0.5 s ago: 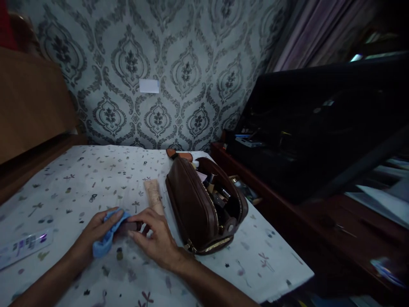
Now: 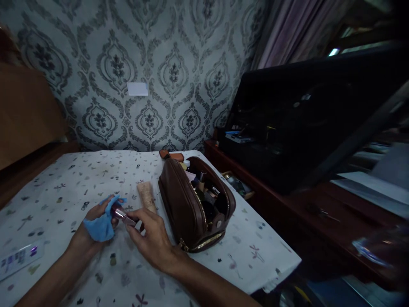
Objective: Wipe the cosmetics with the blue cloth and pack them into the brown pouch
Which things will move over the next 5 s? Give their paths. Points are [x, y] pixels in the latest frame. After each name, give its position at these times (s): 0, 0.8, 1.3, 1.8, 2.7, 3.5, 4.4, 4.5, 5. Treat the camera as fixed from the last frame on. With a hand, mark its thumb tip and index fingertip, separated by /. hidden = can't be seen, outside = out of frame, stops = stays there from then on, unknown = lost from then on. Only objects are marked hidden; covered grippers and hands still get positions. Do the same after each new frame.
blue cloth: [106, 239] [117, 236] [170, 228] [168, 228] [175, 221] [176, 220] [176, 223] [177, 224] [170, 235]
red lip gloss tube: [126, 217] [135, 219] [210, 183] [216, 184] hidden hidden hidden hidden hidden
right hand: [127, 228]/[124, 220] [133, 231]/[131, 218] [211, 201]/[207, 190] [220, 193]/[221, 177] [203, 200]/[201, 204] [202, 201]/[201, 201] [203, 207]/[207, 215] [205, 207]/[211, 218] [213, 202]/[209, 207]

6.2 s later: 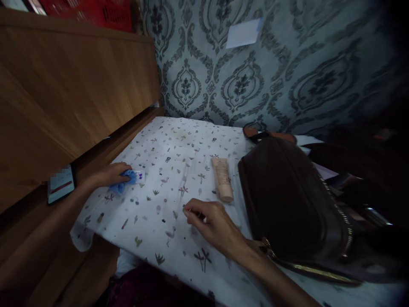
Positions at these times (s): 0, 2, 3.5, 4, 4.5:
blue cloth: [124, 181] [179, 179] [296, 215] [272, 221] [277, 222]
white and purple tube: [135, 176] [196, 177] outside outside [394, 217]
brown leather pouch: [307, 209] [307, 209] [313, 218] [297, 213] [292, 211]
left hand: [130, 178]/[130, 174] [180, 153]/[185, 162] [310, 187]/[356, 200] [302, 193]/[332, 208] [300, 191]/[332, 206]
right hand: [186, 211]/[184, 220] [213, 192]/[207, 183] unknown

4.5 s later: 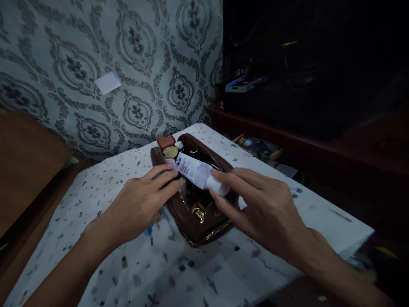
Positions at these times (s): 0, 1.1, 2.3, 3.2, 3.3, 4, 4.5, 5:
blue cloth: [150, 229] hidden [128, 200] [144, 224] [135, 240] [127, 255] [126, 257] [96, 267]
white and purple tube: [199, 173] [187, 167] [173, 167] hidden hidden hidden hidden hidden
beige cosmetic tube: [149, 196] [149, 196] [149, 196] [149, 206] [148, 217] [123, 231] [116, 240] [125, 238]
brown leather pouch: [195, 191] [193, 191] [186, 185] stops
left hand: [157, 191]/[181, 185] [168, 194]/[170, 194] [125, 181]/[136, 170] [150, 200]/[150, 200] [141, 203]/[142, 204] [134, 213]/[132, 210] [134, 232]/[128, 230] [99, 259]/[101, 236]
right hand: [217, 186]/[211, 178] [207, 190]/[196, 187] [198, 186]/[187, 189] [149, 227]/[140, 213] [146, 225]/[135, 224] [125, 236]/[133, 227] [131, 238]/[131, 232] [131, 243]/[130, 234]

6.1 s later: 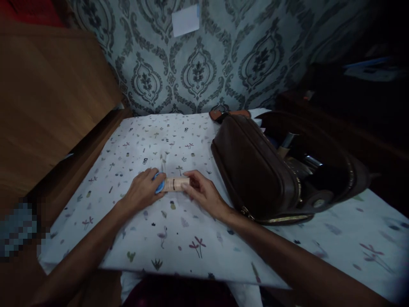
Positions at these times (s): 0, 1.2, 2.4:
blue cloth: [158, 182] [157, 187] [150, 175]
left hand: [161, 186]/[164, 177] [166, 186]/[162, 180] [155, 179]/[160, 170]
right hand: [183, 185]/[183, 177] [184, 184]/[186, 186] [180, 194]/[176, 180]

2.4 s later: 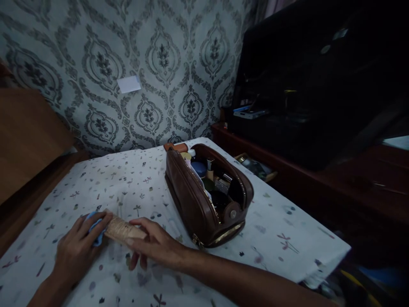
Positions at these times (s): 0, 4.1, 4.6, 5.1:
blue cloth: [96, 229] [143, 210] hidden hidden
beige cosmetic tube: [124, 232] [146, 173] [219, 163] [206, 166]
left hand: [103, 231]/[110, 217] [142, 178]/[154, 184] [177, 188]/[205, 179] [183, 188]/[198, 188]
right hand: [124, 244]/[125, 225] [161, 218]/[161, 170] [233, 184]/[228, 162] [223, 187]/[216, 174]

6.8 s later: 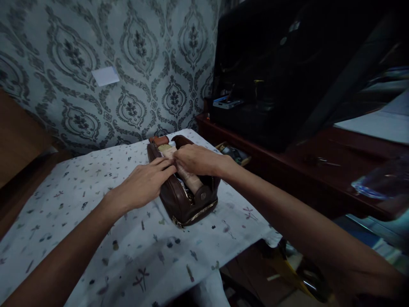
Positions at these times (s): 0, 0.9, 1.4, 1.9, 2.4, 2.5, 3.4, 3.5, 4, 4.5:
left hand: [157, 177]/[173, 173] [157, 177]/[174, 169] [156, 177]/[178, 166] [157, 174]/[181, 166] [164, 177]/[188, 172] [166, 176]/[189, 172] [162, 179]/[187, 171] [161, 179]/[187, 170] [159, 179]/[189, 168] [161, 180]/[192, 165]
right hand: [179, 162]/[181, 166] [187, 179]/[177, 155] [189, 175]/[177, 158] [189, 183]/[177, 159] [186, 182]/[178, 150] [189, 180]/[181, 151] [202, 199]/[207, 201] [202, 199]/[205, 199] [199, 195]/[198, 195] [198, 195]/[191, 178]

